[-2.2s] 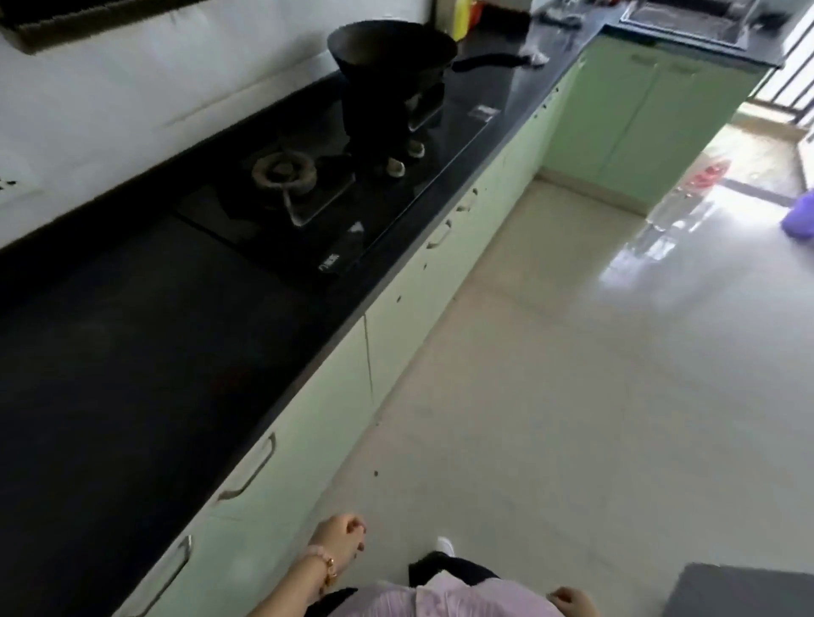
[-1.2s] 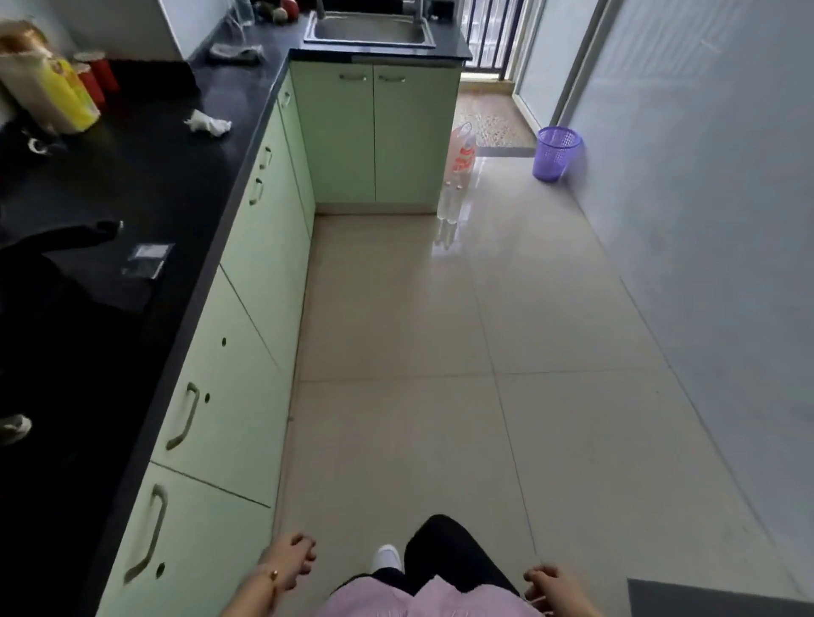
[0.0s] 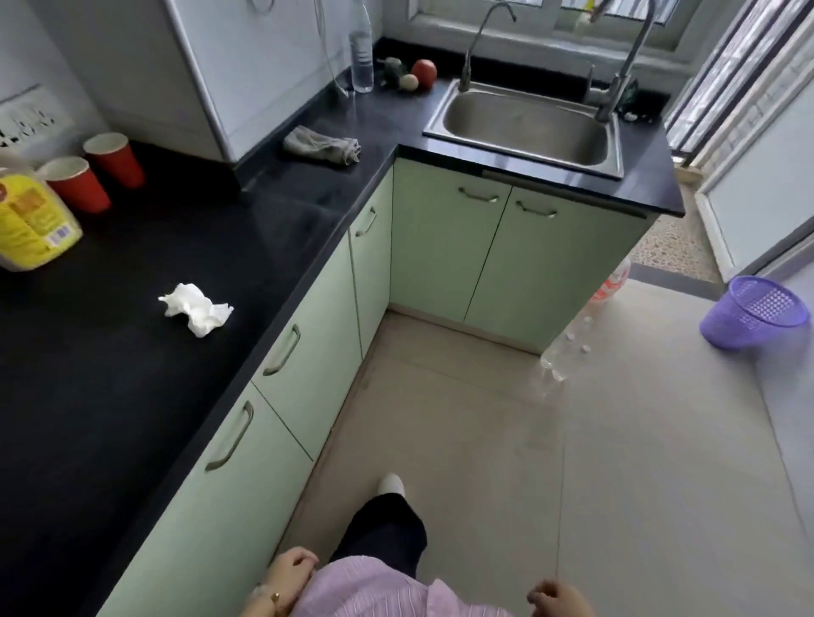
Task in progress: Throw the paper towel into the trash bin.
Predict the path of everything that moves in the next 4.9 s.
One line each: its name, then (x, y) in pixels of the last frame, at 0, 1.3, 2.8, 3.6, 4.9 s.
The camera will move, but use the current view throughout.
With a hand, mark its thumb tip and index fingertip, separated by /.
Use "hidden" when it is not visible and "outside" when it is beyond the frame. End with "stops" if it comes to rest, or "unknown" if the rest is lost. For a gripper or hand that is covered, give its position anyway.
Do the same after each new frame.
crumpled white paper towel: (184, 300) (184, 300) (268, 215) (493, 312) outside
crumpled white paper towel: (209, 318) (209, 318) (193, 296) (360, 301) (725, 372)
left hand: (315, 561)/(325, 566) (209, 368)/(172, 367) (198, 280)/(196, 284) (372, 288)/(371, 294) (739, 368)/(732, 370)
right hand: (535, 614)/outside (194, 280)/(167, 272) (270, 207)/(262, 208) (493, 314)/(493, 309) outside

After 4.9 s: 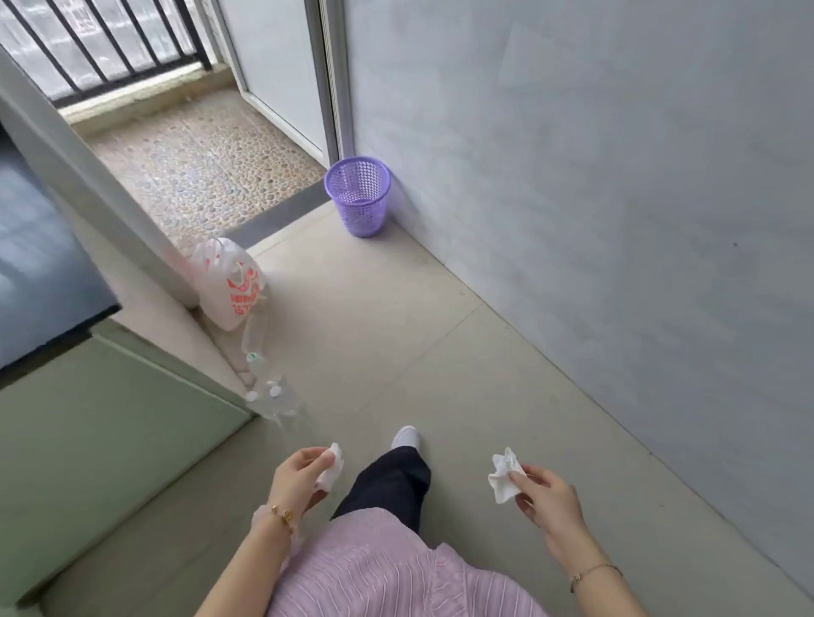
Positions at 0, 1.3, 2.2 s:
crumpled white paper towel: (505, 475) (393, 98) (345, 124)
crumpled white paper towel: (331, 468) (326, 91) (347, 135)
left hand: (335, 453)/(335, 452) (328, 84)/(329, 86) (325, 140)/(328, 141)
right hand: (512, 477)/(511, 469) (395, 87)/(395, 90) (384, 146)/(379, 143)

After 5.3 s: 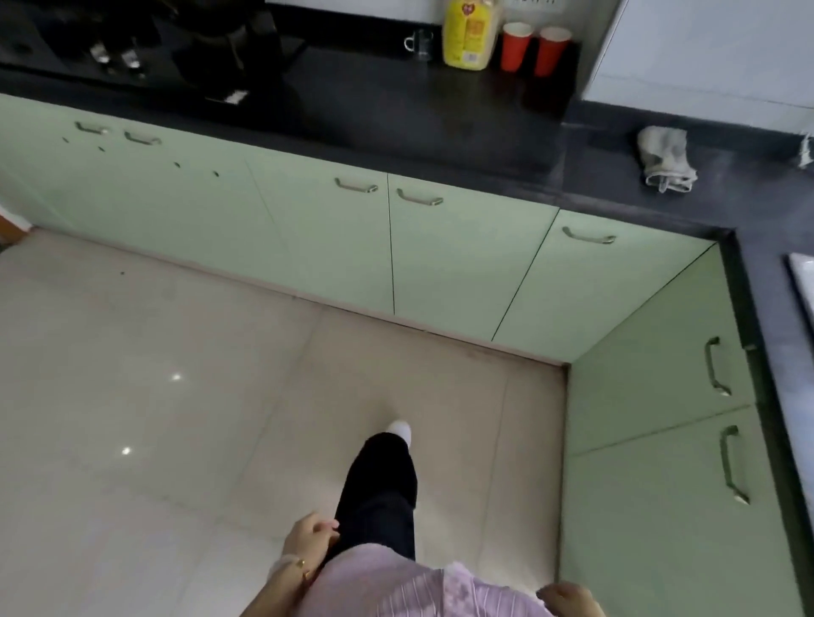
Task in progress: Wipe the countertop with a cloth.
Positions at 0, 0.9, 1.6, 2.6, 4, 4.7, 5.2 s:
grey cloth: (665, 159) (665, 159) (660, 147) (600, 145) (522, 103) (530, 107) (525, 117)
left hand: (331, 534)/(338, 537) (470, 138)/(477, 136) (481, 129)/(478, 143) (483, 122)/(479, 144) (445, 124)/(449, 114) (426, 121)/(427, 111) (422, 124)/(424, 114)
right hand: (537, 582)/(522, 594) (590, 162)/(584, 150) (646, 160)/(654, 157) (597, 153)/(601, 148) (513, 98)/(517, 92) (519, 105)/(523, 101) (515, 117)/(520, 109)

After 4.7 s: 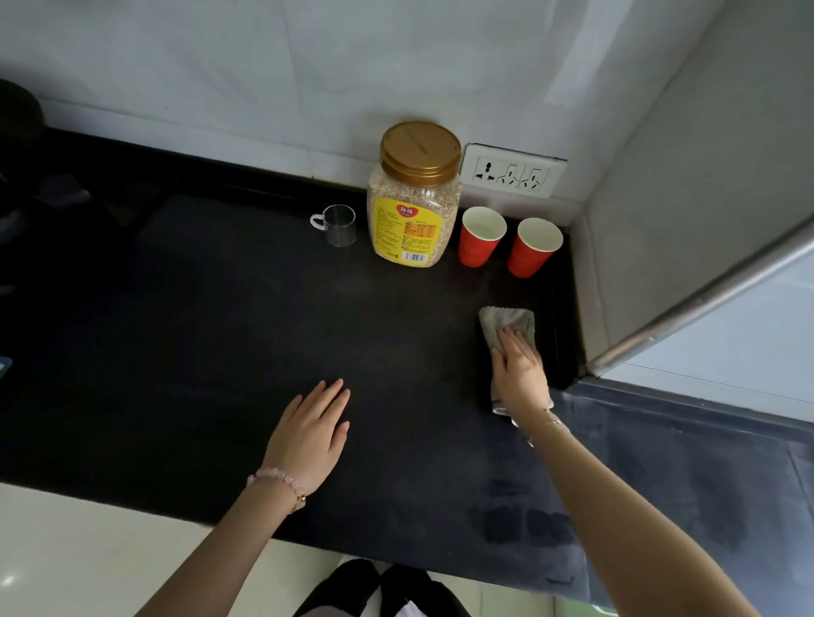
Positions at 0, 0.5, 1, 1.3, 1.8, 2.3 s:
grey cloth: (511, 354) (508, 386) (403, 403) (497, 396) (481, 412) (593, 466)
left hand: (347, 418)/(349, 383) (340, 425)/(343, 389) (328, 438)/(333, 402) (329, 436)/(334, 401) (331, 434)/(332, 402) (412, 452)/(416, 435)
right hand: (496, 353)/(499, 335) (493, 389)/(498, 362) (389, 418)/(388, 393) (484, 397)/(487, 369) (470, 424)/(471, 392) (601, 445)/(587, 428)

